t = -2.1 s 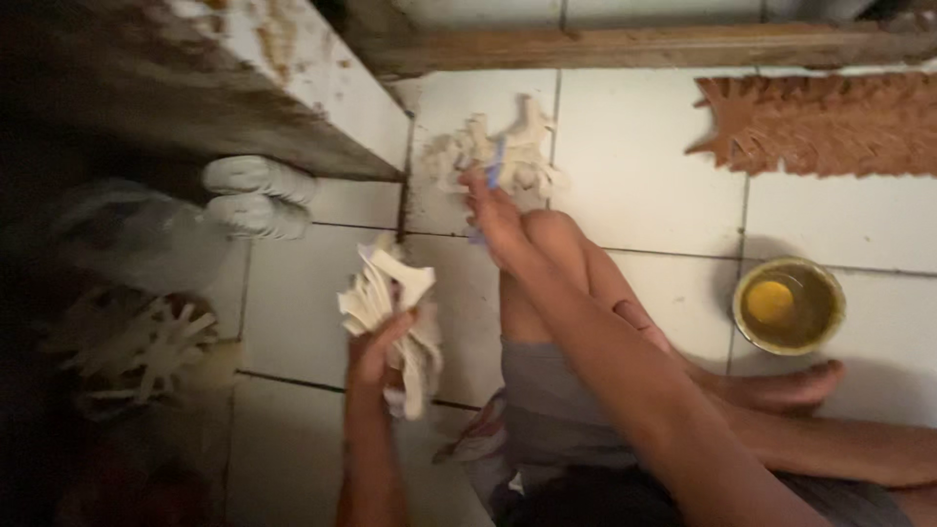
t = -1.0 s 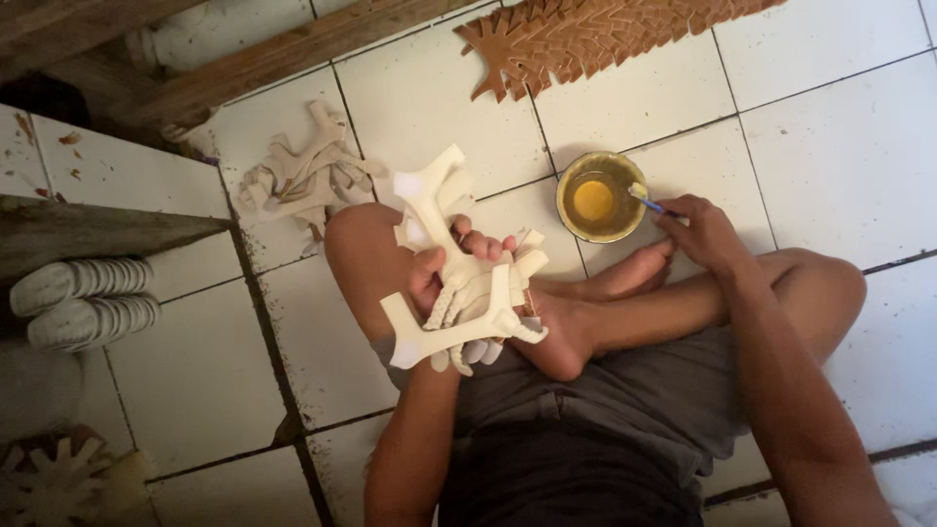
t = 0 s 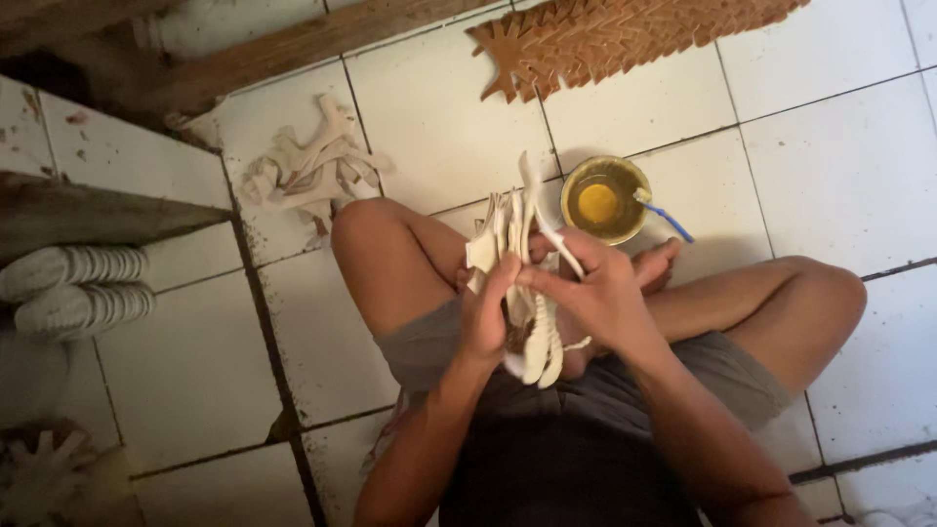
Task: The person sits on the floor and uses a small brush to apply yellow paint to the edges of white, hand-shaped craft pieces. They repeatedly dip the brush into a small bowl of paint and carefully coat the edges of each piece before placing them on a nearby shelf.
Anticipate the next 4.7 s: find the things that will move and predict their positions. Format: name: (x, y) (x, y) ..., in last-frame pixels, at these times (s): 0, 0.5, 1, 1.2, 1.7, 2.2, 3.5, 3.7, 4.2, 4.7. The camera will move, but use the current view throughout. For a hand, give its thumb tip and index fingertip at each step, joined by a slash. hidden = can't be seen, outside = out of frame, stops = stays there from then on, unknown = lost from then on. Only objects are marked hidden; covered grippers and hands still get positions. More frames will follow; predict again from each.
bunch of cream sandal straps: (518, 271) (522, 273) (519, 274) (596, 226) (530, 200) (510, 211) (553, 221) (554, 219) (572, 223) (576, 236)
small bunch of cream sandal straps: hidden hidden hidden (454, 279) (310, 359) (317, 344) stops
single cream sandal strap: hidden hidden hidden hidden hidden hidden (247, 101) (259, 152) (431, 276) (450, 307)
left hand: (504, 260)/(529, 241) (493, 255)/(519, 231) (501, 261)/(525, 227) (447, 261)/(465, 243) (322, 329)/(337, 325) (335, 330)/(297, 332) (254, 125)/(258, 121) (262, 154)/(278, 143) (459, 296)/(473, 276) (448, 324)/(457, 290)
right hand: (533, 275)/(539, 249) (534, 274)/(531, 253) (534, 284)/(532, 267) (572, 247)/(555, 243) (524, 199)/(501, 198) (497, 198)/(485, 208) (538, 215)/(526, 226) (537, 214)/(524, 225) (566, 216)/(549, 229) (564, 224)/(546, 239)

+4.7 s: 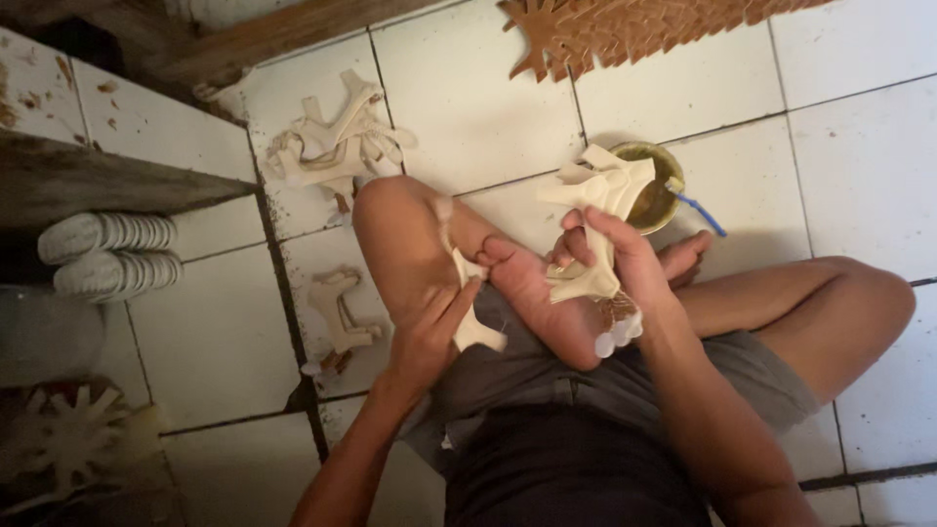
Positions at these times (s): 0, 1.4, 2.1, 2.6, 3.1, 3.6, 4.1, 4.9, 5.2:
blue toothbrush: (695, 206) (695, 206) (695, 206) (695, 206) (695, 206) (695, 206) (688, 209) (828, 168) outside
bunch of cream sandal straps: (600, 227) (562, 241) (486, 272) (507, 281) (486, 228) (513, 224) (516, 187) (648, 156) (694, 147)
left hand: (464, 310)/(474, 276) (549, 287)/(560, 249) (517, 313)/(529, 299) (517, 290)/(560, 297) (501, 262)/(496, 234) (534, 208)/(531, 212) (529, 176)/(533, 174) (666, 143)/(666, 146) (712, 142)/(720, 138)
right hand: (589, 214)/(569, 228) (553, 249)/(532, 247) (590, 249)/(540, 278) (531, 271)/(516, 276) (488, 274)/(485, 228) (677, 256)/(687, 228) (698, 231)/(719, 196) (812, 201)/(807, 188) outside

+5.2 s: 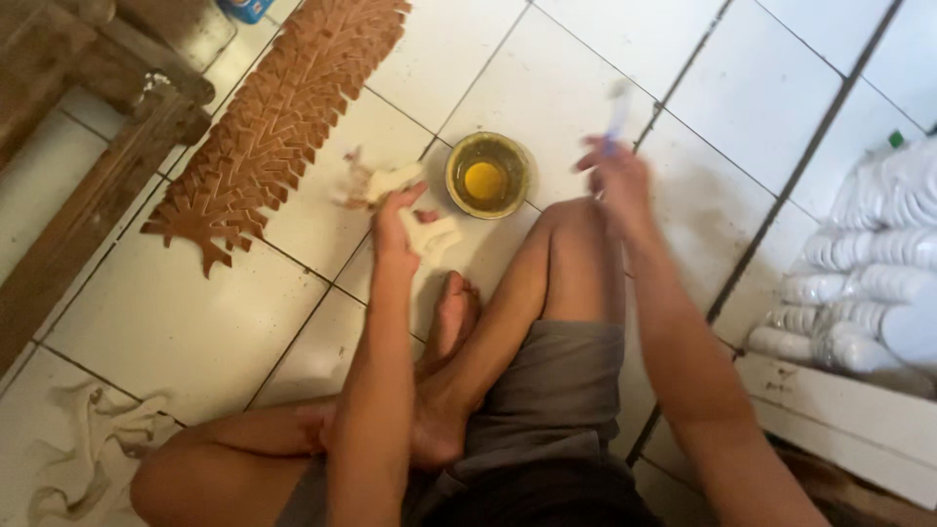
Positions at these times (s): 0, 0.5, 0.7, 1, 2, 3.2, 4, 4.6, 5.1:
blue toothbrush: (613, 124) (691, 241) (659, 260) (660, 258) (651, 287) (579, 238) (600, 261) (513, 276) (511, 327)
small bowl of yellow liquid: (488, 176) (488, 176) (488, 176) (488, 176) (488, 176) (507, 219) stops
bunch of cream sandal straps: (403, 205) (298, 224) (359, 145) (404, 13) (389, 218) (371, 199) (384, 193) (422, 287) (426, 287)
left hand: (407, 196)/(412, 186) (319, 217)/(321, 231) (386, 139)/(386, 149) (422, 18)/(426, 26) (412, 222)/(408, 224) (445, 213)/(437, 188) (381, 213)/(371, 207) (413, 268)/(422, 252) (390, 250)/(414, 245)
right hand: (602, 151)/(588, 145) (651, 248)/(646, 246) (642, 264)/(640, 260) (637, 268)/(634, 263) (635, 283)/(618, 277) (563, 238)/(550, 228) (587, 258)/(574, 251) (495, 295)/(490, 279) (478, 337)/(481, 335)

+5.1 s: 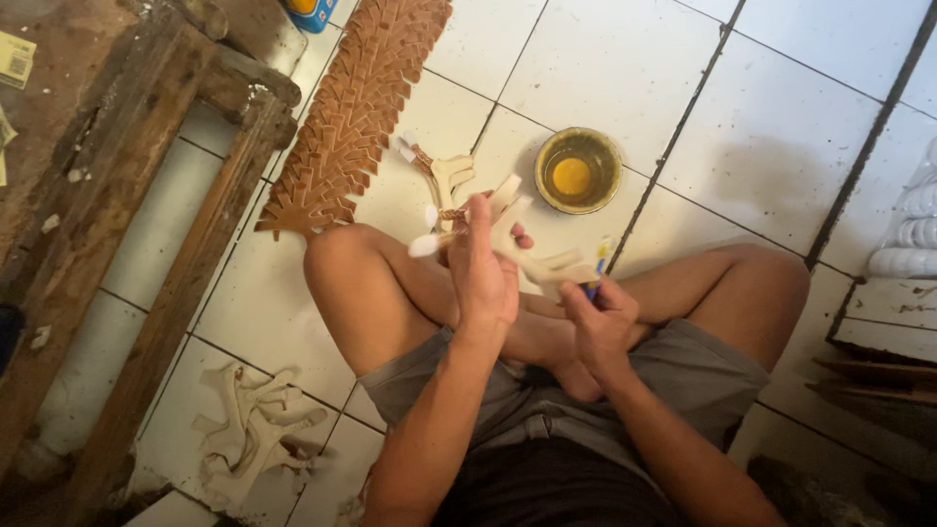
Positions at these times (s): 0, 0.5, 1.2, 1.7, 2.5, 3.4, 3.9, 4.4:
blue toothbrush: (597, 271) (616, 252) (615, 247) (677, 242) (646, 285) (585, 175) (716, 236) (619, 245)
bunch of cream sandal straps: (509, 239) (501, 248) (493, 255) (470, 278) (516, 279) (478, 260) (538, 288) (538, 313)
left hand: (475, 203)/(495, 198) (477, 223)/(471, 203) (533, 274)/(530, 247) (516, 299)/(512, 277) (506, 275)/(504, 240) (466, 255)/(463, 230) (537, 271)/(534, 233) (545, 307)/(547, 257)
right hand: (564, 286)/(567, 285) (575, 273)/(580, 275) (563, 270)/(571, 264) (619, 262)/(615, 265) (589, 302)/(582, 287) (603, 187)/(603, 183) (737, 257)/(730, 244) (645, 277)/(639, 252)

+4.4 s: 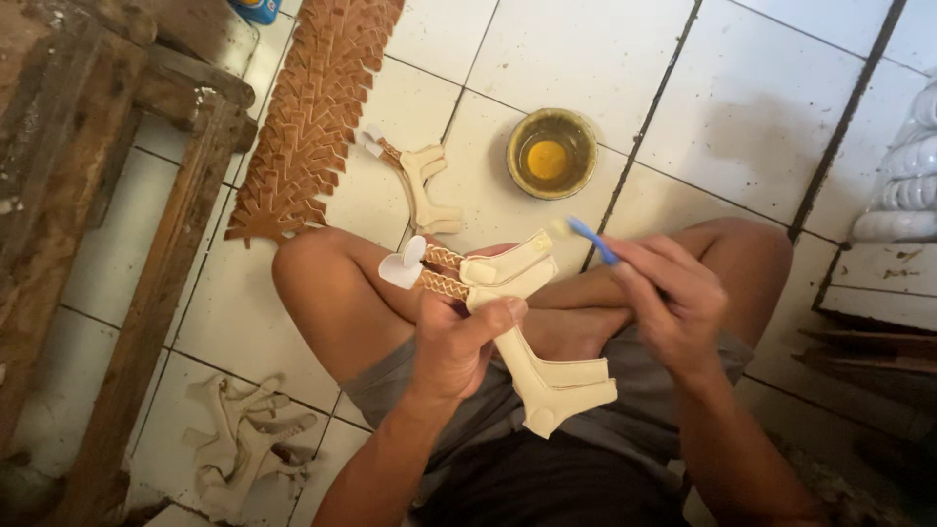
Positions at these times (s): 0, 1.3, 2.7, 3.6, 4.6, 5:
blue toothbrush: (589, 237) (576, 264) (585, 245) (692, 162) (592, 232) (598, 242)
bunch of cream sandal straps: (509, 315) (512, 308) (475, 237) (397, 244) (463, 259) (466, 267)
left hand: (515, 308)/(516, 255) (519, 297)/(509, 236) (530, 288)/(532, 270) (458, 270)/(445, 235) (526, 289)/(523, 251) (531, 304)/(537, 264)
right hand: (617, 269)/(609, 243) (612, 289)/(598, 267) (558, 275)/(560, 258) (705, 184)/(702, 182) (601, 268)/(595, 240) (633, 273)/(621, 249)

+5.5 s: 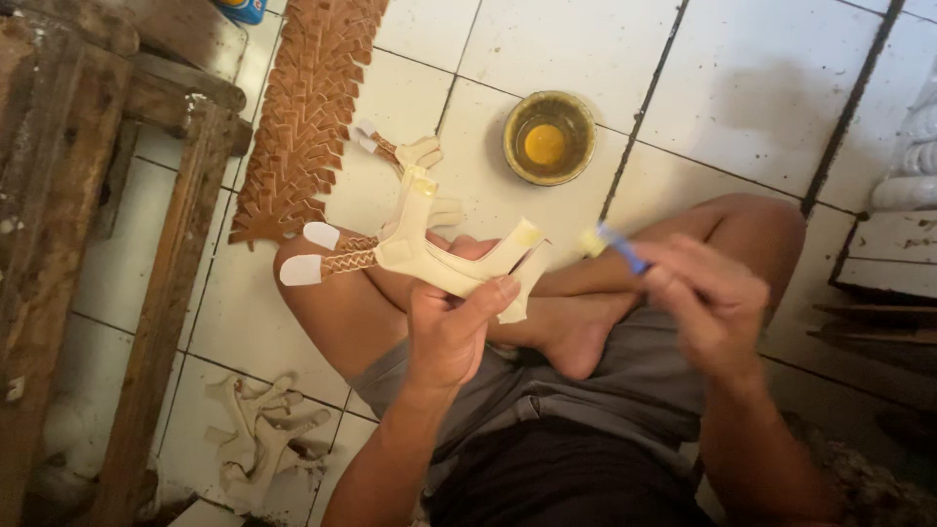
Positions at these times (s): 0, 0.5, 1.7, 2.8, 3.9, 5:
blue toothbrush: (618, 246) (589, 264) (694, 203) (789, 211) (823, 174) (644, 182)
bunch of cream sandal straps: (436, 256) (442, 251) (622, 150) (853, 88) (869, 89) (869, 89)
cream sandal straps with braided tips: (413, 158) (413, 158) (413, 158) (413, 158) (413, 158) (464, 206)
left hand: (509, 286)/(507, 245) (515, 283)/(516, 243) (626, 227)/(619, 194) (832, 133)/(833, 115) (534, 120)/(531, 102) (481, 216)/(482, 189)
right hand: (653, 264)/(639, 244) (633, 273)/(622, 254) (745, 232)/(743, 217) (790, 227)/(770, 206) (809, 213)/(793, 203) (641, 210)/(632, 195)

